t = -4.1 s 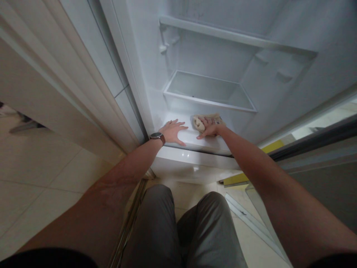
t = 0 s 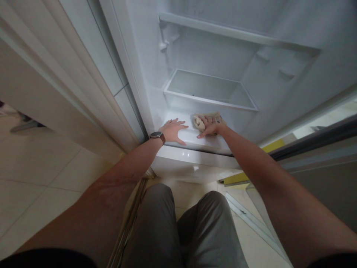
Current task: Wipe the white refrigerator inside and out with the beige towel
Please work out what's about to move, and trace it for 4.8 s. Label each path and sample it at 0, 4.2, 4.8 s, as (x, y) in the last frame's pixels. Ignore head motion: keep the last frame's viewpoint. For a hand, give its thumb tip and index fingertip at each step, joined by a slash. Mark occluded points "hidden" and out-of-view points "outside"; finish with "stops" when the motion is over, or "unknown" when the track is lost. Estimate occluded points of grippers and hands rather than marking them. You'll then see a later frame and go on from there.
beige towel: (208, 121) hidden (194, 118)

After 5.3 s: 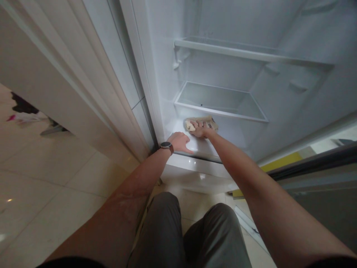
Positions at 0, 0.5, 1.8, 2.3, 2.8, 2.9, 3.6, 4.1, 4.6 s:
beige towel: (201, 124) (200, 122) (193, 111) (194, 125) (227, 132) stops
right hand: (189, 132)/(192, 122) (187, 129)/(192, 118) (183, 115)/(186, 110) (188, 135)/(187, 129) (214, 134)/(217, 127) (213, 135)/(216, 127) (212, 133)/(216, 126) stops

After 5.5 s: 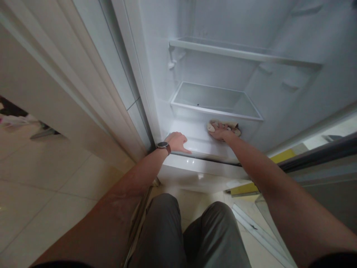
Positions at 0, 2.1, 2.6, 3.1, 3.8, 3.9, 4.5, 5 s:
beige towel: (224, 128) (224, 128) (215, 129) (205, 124) (192, 118) (190, 117) (222, 121) (198, 129)
right hand: (208, 131)/(212, 124) (209, 130)/(212, 124) (200, 129)/(204, 124) unknown

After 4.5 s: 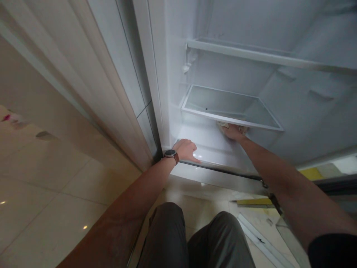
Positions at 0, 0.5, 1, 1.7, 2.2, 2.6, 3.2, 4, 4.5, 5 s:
beige towel: (232, 127) (207, 135) (206, 137) (206, 137) (203, 134) (191, 131) (192, 129) (194, 117) (194, 113) (196, 117)
left hand: (201, 162)/(190, 155) (201, 160)/(189, 154) (201, 161)/(189, 154) (198, 151)/(189, 152) (221, 145)/(218, 132) (203, 139)/(202, 129) (204, 136)/(203, 127) (205, 123)/(204, 117) (201, 122)/(204, 113) (207, 121)/(203, 119)
right hand: (222, 126)/(226, 122) (195, 136)/(197, 131) (209, 167)/(202, 155) (206, 165)/(200, 156) (205, 164)/(201, 158) (205, 165)/(199, 156) stops

